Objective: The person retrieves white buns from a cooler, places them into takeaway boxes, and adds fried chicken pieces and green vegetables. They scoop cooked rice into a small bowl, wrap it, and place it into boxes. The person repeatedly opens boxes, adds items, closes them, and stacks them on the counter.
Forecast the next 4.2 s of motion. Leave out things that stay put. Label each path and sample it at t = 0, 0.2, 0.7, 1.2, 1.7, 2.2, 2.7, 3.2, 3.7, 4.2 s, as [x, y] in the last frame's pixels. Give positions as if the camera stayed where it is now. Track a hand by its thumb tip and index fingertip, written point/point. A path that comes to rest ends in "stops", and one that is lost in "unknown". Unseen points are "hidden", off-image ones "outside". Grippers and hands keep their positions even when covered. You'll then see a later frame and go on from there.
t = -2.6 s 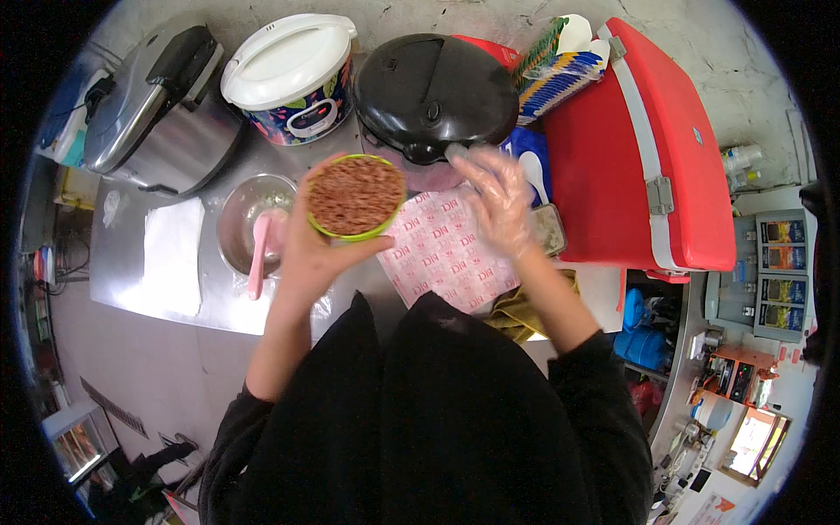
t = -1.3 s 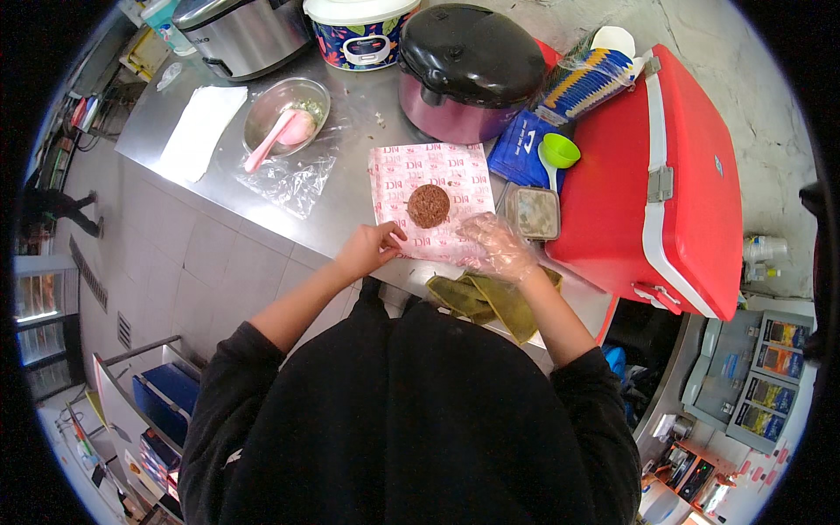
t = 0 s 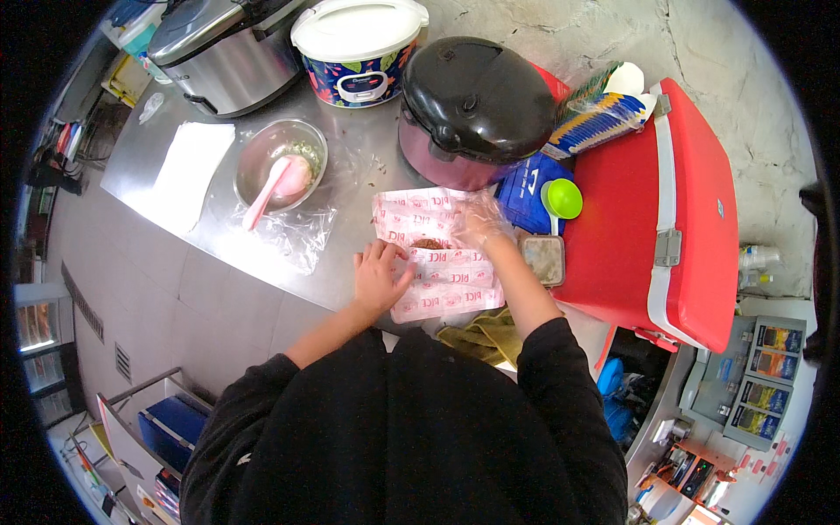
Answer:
pink printed rice wrapper: [433, 239] [431, 242] [433, 255] [435, 248] [395, 253] outside outside outside outside outside
left hand: [411, 269]/[402, 260] [420, 267]/[403, 260] [390, 277]/[398, 271] [406, 248]/[410, 239] [398, 270]/[387, 250] outside outside outside unknown
right hand: [458, 229]/[460, 208] [447, 242]/[439, 226] [459, 291]/[448, 276] [465, 248]/[468, 242] [390, 266]/[402, 225] outside outside outside outside outside

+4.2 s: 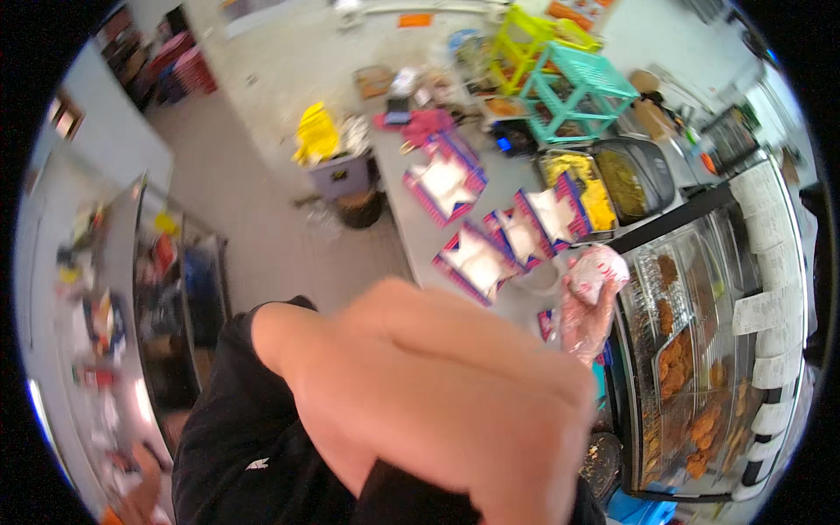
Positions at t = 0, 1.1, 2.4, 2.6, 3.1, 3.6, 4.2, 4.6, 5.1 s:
pink printed rice wrapper: [597, 272] [529, 367] [521, 377] stops
paper order receipt: [535, 281] [535, 281] [654, 361] [652, 359] [630, 309] [561, 226] [598, 291] [578, 287] [563, 273]
sliding glass warmer door: hidden hidden [689, 414] [689, 414] [689, 414] [675, 416] [683, 400] [673, 364] [673, 364]
left hand: [502, 519]/[470, 518] [535, 348]/[543, 348] [631, 386]/[672, 332] [628, 384]/[668, 330] [608, 338]/[643, 278] [558, 259]/[576, 198] [597, 325]/[621, 269] [581, 316]/[604, 265] [565, 297]/[589, 262]
right hand: [613, 283]/[598, 255] [519, 360]/[542, 364] outside outside [657, 495]/[659, 497] [678, 482]/[677, 497] [674, 442]/[683, 451] [675, 459]/[680, 472] [682, 419]/[702, 416]

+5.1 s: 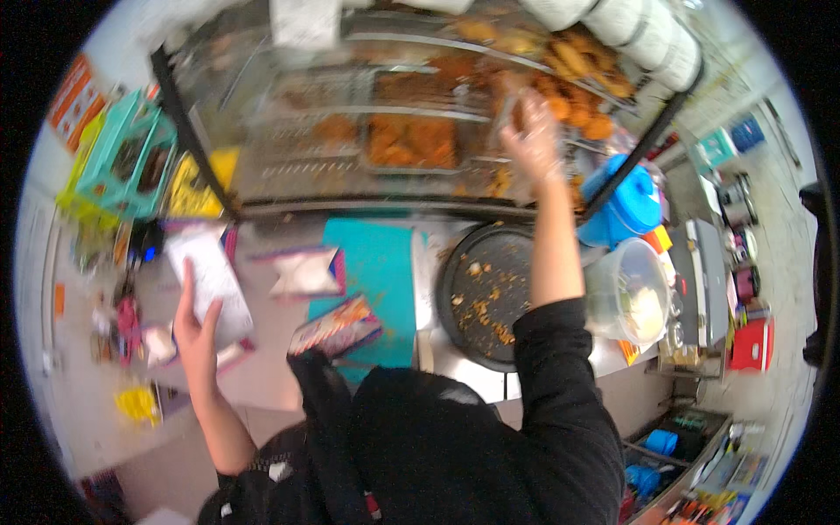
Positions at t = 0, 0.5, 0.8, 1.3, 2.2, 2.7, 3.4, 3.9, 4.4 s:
pink and blue takeaway box: [302, 273] [302, 273] [310, 272] [318, 254] [324, 257] [308, 255] [320, 257] stops
paper order receipt: [210, 282] [253, 319] [267, 292] [286, 294] [285, 297] [270, 294] [228, 258] [201, 283] [290, 310]
fried chicken piece: hidden [547, 183] [377, 254] [329, 262] [326, 275] stops
fried chicken piece: hidden hidden hidden hidden hidden hidden hidden [538, 232] [370, 318]
left hand: [217, 304]/[189, 262] [266, 297]/[250, 285] [292, 277]/[277, 275] [285, 285]/[286, 270] [290, 287]/[287, 272] [282, 282]/[275, 271] [238, 308]/[182, 229] [185, 330]/[168, 244] [320, 333]/[315, 313]
right hand: [510, 124]/[525, 91] [561, 182]/[566, 144] [394, 244]/[366, 225] [323, 268]/[329, 245] [328, 268]/[322, 256] [311, 276]/[312, 266] [533, 182]/[551, 160] [550, 225]/[539, 204] [351, 342]/[353, 317]

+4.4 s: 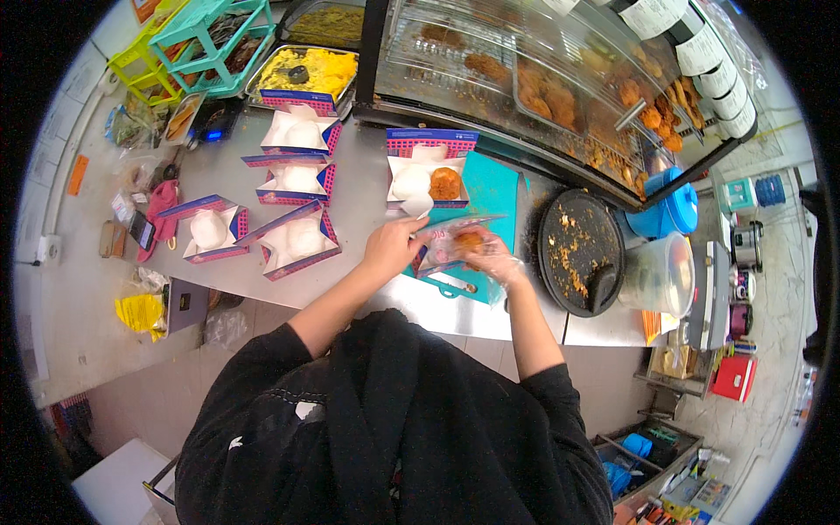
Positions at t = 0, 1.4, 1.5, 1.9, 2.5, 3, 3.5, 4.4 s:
pink printed rice wrapper: [441, 249] [441, 249] [441, 249] [446, 250] [472, 274] [456, 334] [315, 411] outside
pink and blue takeaway box: [453, 245] [450, 236] [450, 237] [461, 252] [484, 276] [465, 339] [321, 417] outside
pink and blue takeaway box: [428, 171] [428, 171] [428, 171] [428, 171] [421, 167] [437, 164] [429, 321] [209, 505]
paper order receipt: [412, 210] [397, 170] [395, 163] [369, 126] [367, 146] [384, 119] [299, 287] [245, 523]
fried chicken piece: [445, 184] [445, 184] [445, 184] [445, 184] [441, 184] [456, 187] [425, 336] [195, 496]
fried chicken piece: [469, 241] [464, 237] [464, 237] [478, 250] [496, 294] [464, 365] [312, 427] outside
left hand: [431, 241]/[426, 222] [280, 155]/[375, 126] [278, 144]/[375, 121] [307, 89]/[366, 90] [395, 165]/[382, 166] [407, 139]/[399, 137] [452, 292]/[456, 290] [232, 517]/[237, 520]
right hand: [457, 257]/[458, 235] [474, 224]/[480, 213] [473, 224]/[479, 216] [492, 235]/[496, 231] [524, 300]/[522, 291] [487, 388]/[480, 377] [326, 443]/[331, 437] outside

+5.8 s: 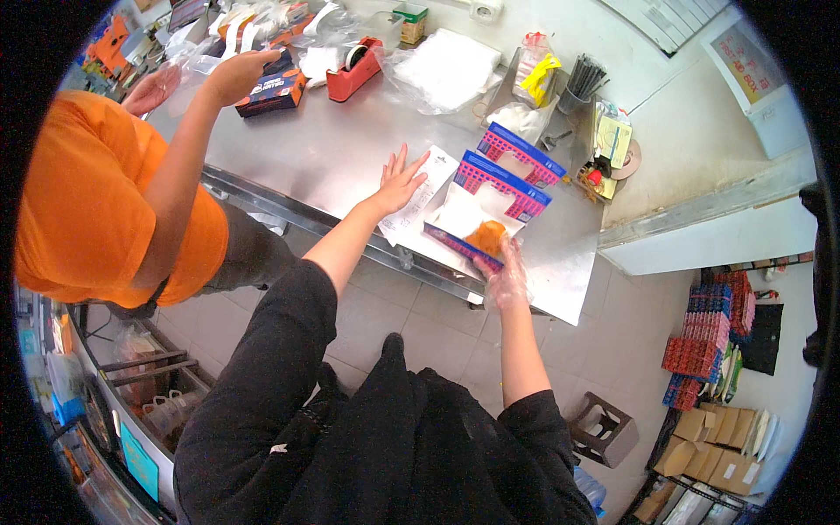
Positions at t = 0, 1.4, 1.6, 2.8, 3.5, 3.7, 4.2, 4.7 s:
left hand: [430, 179]/[431, 156] [113, 461]/[113, 462] [91, 480]/[95, 482] unknown
right hand: [504, 243]/[512, 233] [81, 368]/[76, 362] [64, 376]/[60, 372] [58, 373]/[55, 371] [66, 390]/[62, 389] [66, 396]/[62, 394] [57, 383]/[53, 380] [39, 365]/[38, 355]

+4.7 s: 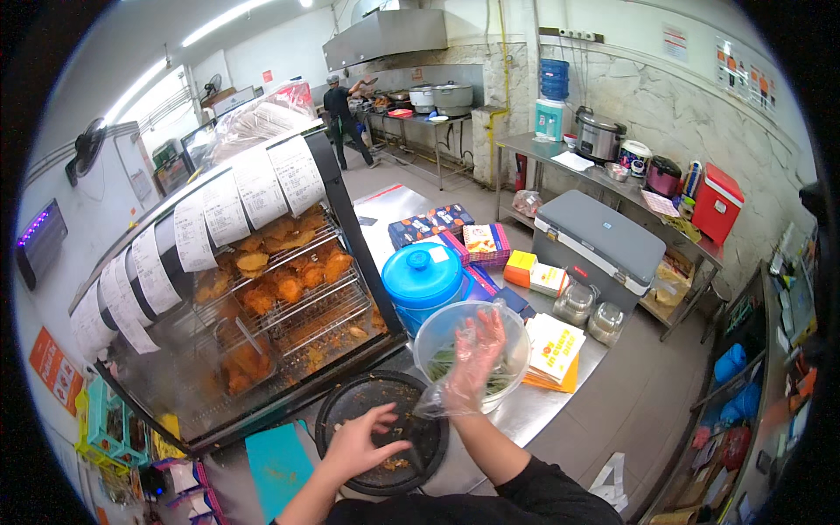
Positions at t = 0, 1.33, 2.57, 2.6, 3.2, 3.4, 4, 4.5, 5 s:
paper order receipt: [155, 269] [155, 269] [152, 272] [152, 272] [150, 277] [140, 279] stops
paper order receipt: [194, 234] [194, 234] [194, 234] [194, 234] [194, 234] [193, 239] [197, 236] [174, 248] [160, 252]
left hand: [406, 446]/[391, 409] [150, 323]/[135, 317] [150, 257]/[149, 243] [151, 252]/[151, 236] [152, 242]/[146, 233] [187, 233]/[167, 207] [184, 208]/[191, 187] [167, 224]/[162, 209] [201, 251]/[182, 224]
right hand: [459, 340]/[491, 316] [462, 324]/[503, 296] [465, 319]/[504, 291] [465, 319]/[504, 291] [467, 319]/[502, 291] [469, 319]/[500, 293] [463, 321]/[501, 292] [461, 323]/[497, 293] [452, 324]/[461, 314]

